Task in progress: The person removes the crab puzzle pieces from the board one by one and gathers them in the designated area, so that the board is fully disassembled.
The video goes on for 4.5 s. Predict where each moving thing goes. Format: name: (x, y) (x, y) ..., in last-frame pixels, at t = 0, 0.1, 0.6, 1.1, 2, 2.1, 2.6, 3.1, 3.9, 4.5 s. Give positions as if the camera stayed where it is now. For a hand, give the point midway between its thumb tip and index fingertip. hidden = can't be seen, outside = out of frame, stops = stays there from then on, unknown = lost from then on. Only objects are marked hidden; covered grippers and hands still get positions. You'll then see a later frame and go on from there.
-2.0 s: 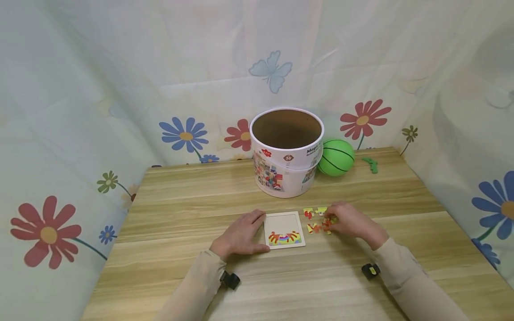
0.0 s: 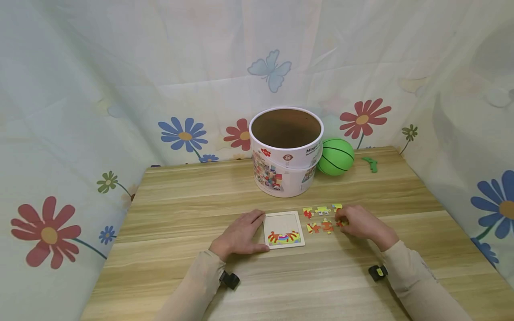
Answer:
right hand: (332, 224) (332, 224) (332, 223) (324, 219) (302, 219) (300, 220) (288, 225) (279, 229) (270, 233) (271, 236)

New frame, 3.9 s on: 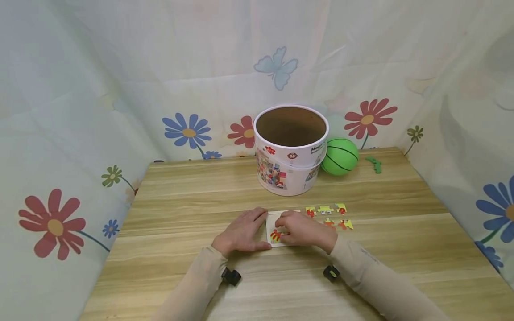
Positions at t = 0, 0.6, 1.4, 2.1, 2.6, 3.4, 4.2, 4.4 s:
red and yellow crab legs corner puzzle piece: (275, 236) (276, 236) (276, 235) (276, 235) (276, 235) (277, 232) (283, 228) (287, 228)

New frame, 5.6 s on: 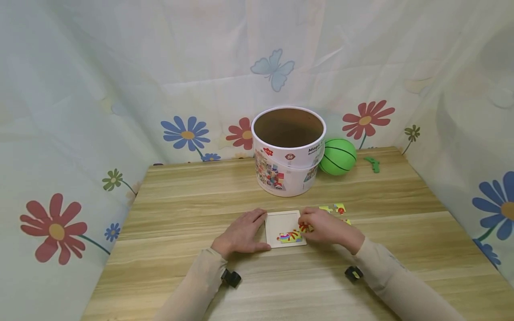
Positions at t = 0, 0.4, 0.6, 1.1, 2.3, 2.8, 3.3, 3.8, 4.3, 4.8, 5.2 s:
red and yellow crab legs corner puzzle piece: (305, 227) (310, 229) (312, 231) (315, 235) (317, 241) (318, 241) (318, 241) hidden hidden hidden hidden
right hand: (295, 229) (300, 231) (303, 233) (306, 236) (308, 243) (309, 244) (308, 242) (301, 237) (290, 234) (282, 234) (280, 234)

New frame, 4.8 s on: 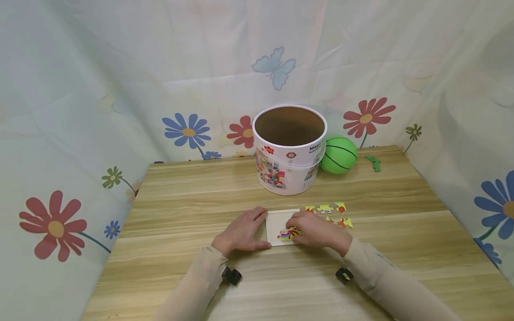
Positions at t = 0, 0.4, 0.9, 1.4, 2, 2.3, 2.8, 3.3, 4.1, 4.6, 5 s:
purple-striped crab belly puzzle piece: (285, 236) (285, 236) (285, 235) (285, 236) (284, 236) (284, 235) (285, 234) (285, 234) (286, 232) (288, 231) (297, 227)

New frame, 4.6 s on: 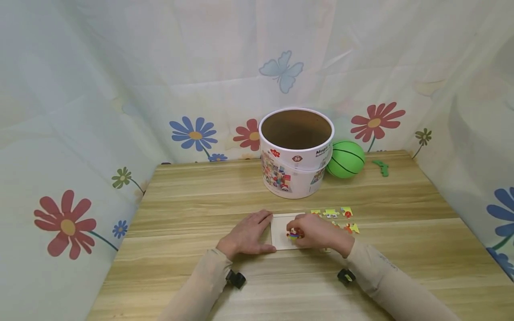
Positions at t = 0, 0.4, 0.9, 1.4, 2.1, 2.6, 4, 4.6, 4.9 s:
purple-striped crab belly puzzle piece: (293, 235) (302, 230) (315, 232) (324, 235) (335, 241) (342, 247) hidden hidden hidden
right hand: (285, 234) (293, 230) (306, 232) (316, 236) (326, 242) (334, 244) (323, 240) (305, 235) (301, 234)

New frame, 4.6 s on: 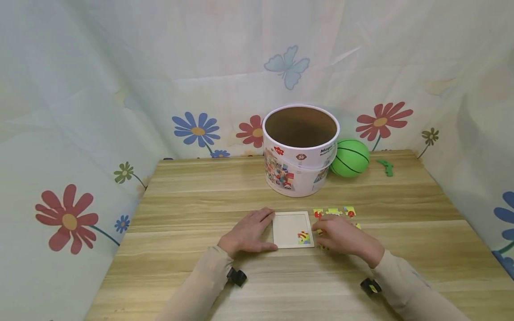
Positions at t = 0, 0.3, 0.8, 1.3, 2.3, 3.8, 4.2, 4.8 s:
crab legs puzzle piece with blue-green corner: (304, 237) (304, 237) (304, 237) (304, 236) (303, 235) (305, 235) (309, 234) (317, 232)
right hand: (308, 234) (303, 234) (297, 233) (296, 234) (293, 237) (293, 237) (296, 234) (306, 231)

